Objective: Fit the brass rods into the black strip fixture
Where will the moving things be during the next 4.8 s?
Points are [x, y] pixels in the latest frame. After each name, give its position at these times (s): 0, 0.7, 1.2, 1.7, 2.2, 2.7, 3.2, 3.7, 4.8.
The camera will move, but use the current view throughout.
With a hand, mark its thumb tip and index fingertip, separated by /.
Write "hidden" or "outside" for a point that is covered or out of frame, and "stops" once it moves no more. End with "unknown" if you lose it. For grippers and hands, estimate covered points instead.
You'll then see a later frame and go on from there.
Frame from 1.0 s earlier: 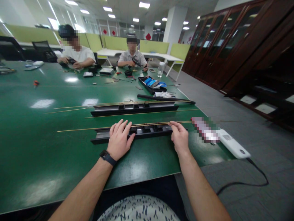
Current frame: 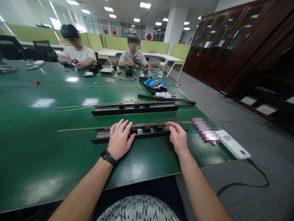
thin brass rod: [165, 124] [166, 124] [165, 124] [164, 124] [161, 124] [158, 124] [154, 125] [153, 124] [145, 126]

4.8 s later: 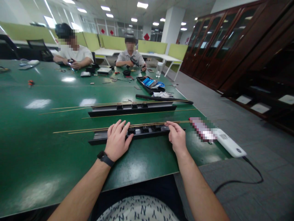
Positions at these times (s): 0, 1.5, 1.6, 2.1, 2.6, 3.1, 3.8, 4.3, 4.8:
thin brass rod: [143, 126] [128, 128] [127, 128] [121, 128] [120, 129] [117, 129] [111, 130] [107, 130] [105, 130]
right hand: [169, 124]/[167, 122] [166, 126]/[163, 122] [165, 126]/[163, 122] [165, 126]/[162, 122] [167, 125]/[164, 122] [168, 124]/[166, 122] [167, 124]/[165, 122] [166, 126]/[163, 122] [164, 127]/[162, 122]

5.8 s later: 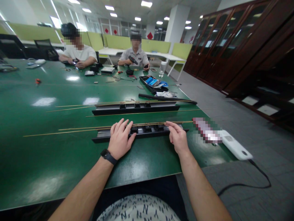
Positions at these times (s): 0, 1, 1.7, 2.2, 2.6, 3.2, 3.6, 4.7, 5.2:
thin brass rod: [105, 128] [102, 129] [99, 129] [106, 128] [109, 128] [114, 128] [118, 127] [130, 126] [136, 126]

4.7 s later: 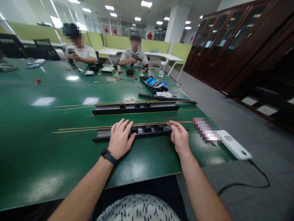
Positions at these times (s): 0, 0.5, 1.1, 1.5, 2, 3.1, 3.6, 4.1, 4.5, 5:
thin brass rod: [130, 126] [136, 125] [141, 125] [146, 124] stops

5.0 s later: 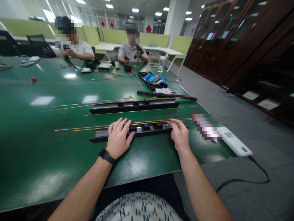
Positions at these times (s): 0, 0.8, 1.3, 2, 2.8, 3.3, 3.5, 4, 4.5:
thin brass rod: [146, 123] [146, 124] [146, 123] [147, 124] [147, 123] [147, 123] [149, 122] [151, 122] [152, 123]

